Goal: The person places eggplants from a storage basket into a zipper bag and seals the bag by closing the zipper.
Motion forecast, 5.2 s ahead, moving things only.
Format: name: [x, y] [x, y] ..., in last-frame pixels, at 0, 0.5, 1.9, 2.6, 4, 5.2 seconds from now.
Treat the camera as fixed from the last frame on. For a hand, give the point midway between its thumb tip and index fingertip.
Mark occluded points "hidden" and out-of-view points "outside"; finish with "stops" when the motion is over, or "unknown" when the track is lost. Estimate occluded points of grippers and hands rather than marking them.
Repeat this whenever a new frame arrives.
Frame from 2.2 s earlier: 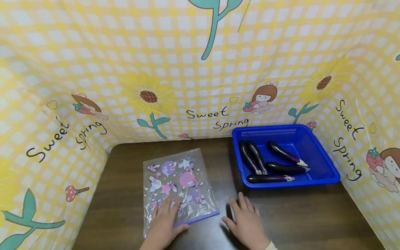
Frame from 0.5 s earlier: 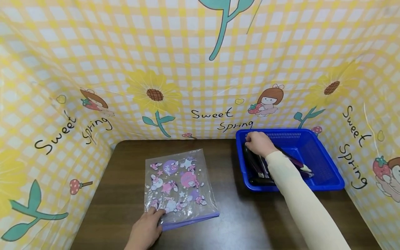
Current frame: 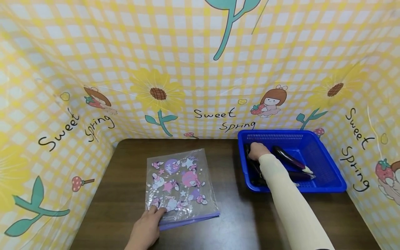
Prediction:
clear zipper bag with cartoon prints: [181, 188] [180, 187] [176, 177] [177, 174] [178, 175] [179, 178]
dark purple eggplant: [253, 162] hidden [259, 149] [261, 158] [234, 192] [190, 223]
left hand: [155, 217] [156, 216] [155, 209] [162, 204] [166, 206] [169, 208]

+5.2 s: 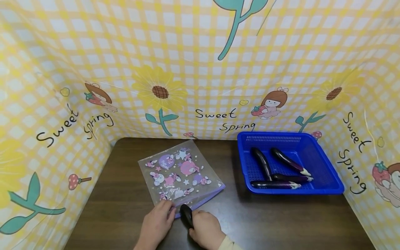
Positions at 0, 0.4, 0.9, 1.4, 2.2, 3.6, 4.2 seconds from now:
dark purple eggplant: [190, 223] [184, 221] [188, 221] [190, 221] [178, 207] [170, 191] [169, 186]
right hand: [186, 223] [177, 216] [180, 219] [193, 231] [180, 217] [175, 208] [177, 212]

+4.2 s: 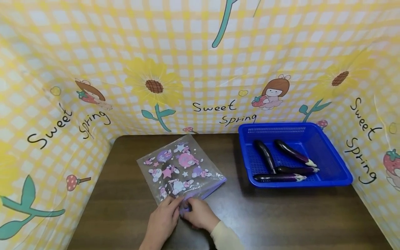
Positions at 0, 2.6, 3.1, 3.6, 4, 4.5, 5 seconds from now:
dark purple eggplant: [296, 170] hidden hidden [293, 161] [295, 158] [294, 155] [271, 167]

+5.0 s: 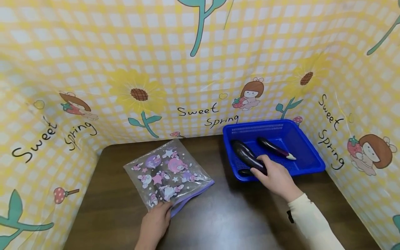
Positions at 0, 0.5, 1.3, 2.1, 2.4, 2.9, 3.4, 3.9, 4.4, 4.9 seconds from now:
dark purple eggplant: [252, 161] [220, 197] [193, 208] [179, 206] [178, 203] [171, 197] [166, 189] [164, 187] stops
right hand: [247, 164] [217, 199] [187, 207] [176, 208] [185, 217] [177, 210] [170, 206] [169, 205] [181, 207] [211, 164]

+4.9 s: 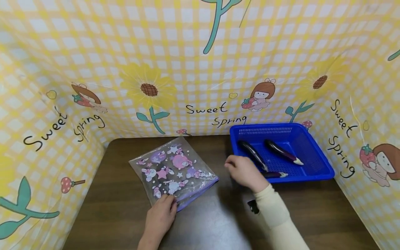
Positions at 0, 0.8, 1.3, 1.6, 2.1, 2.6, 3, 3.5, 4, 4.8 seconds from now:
dark purple eggplant: [253, 153] [251, 149] [251, 150] [252, 151] [253, 152] [255, 152] [256, 150] [257, 146] [257, 148] [252, 161]
left hand: [170, 202] [169, 201] [169, 200] [169, 200] [169, 200] [168, 200] [168, 200] [169, 201] [168, 201] [163, 192]
right hand: [218, 163] [240, 148] [239, 150] [242, 156] [244, 156] [247, 153] [242, 146] [244, 144] [245, 148] [240, 160]

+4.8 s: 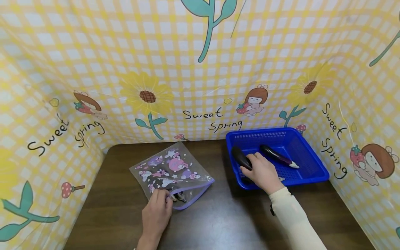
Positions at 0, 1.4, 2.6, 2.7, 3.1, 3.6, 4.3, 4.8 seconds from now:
dark purple eggplant: [247, 163] [222, 190] [206, 206] [205, 207] [196, 204] [199, 204] [191, 199] [183, 196]
left hand: [161, 195] [167, 199] stops
right hand: [236, 163] [216, 191] [202, 207] [200, 207] [192, 204] [206, 209] [197, 205] [186, 204]

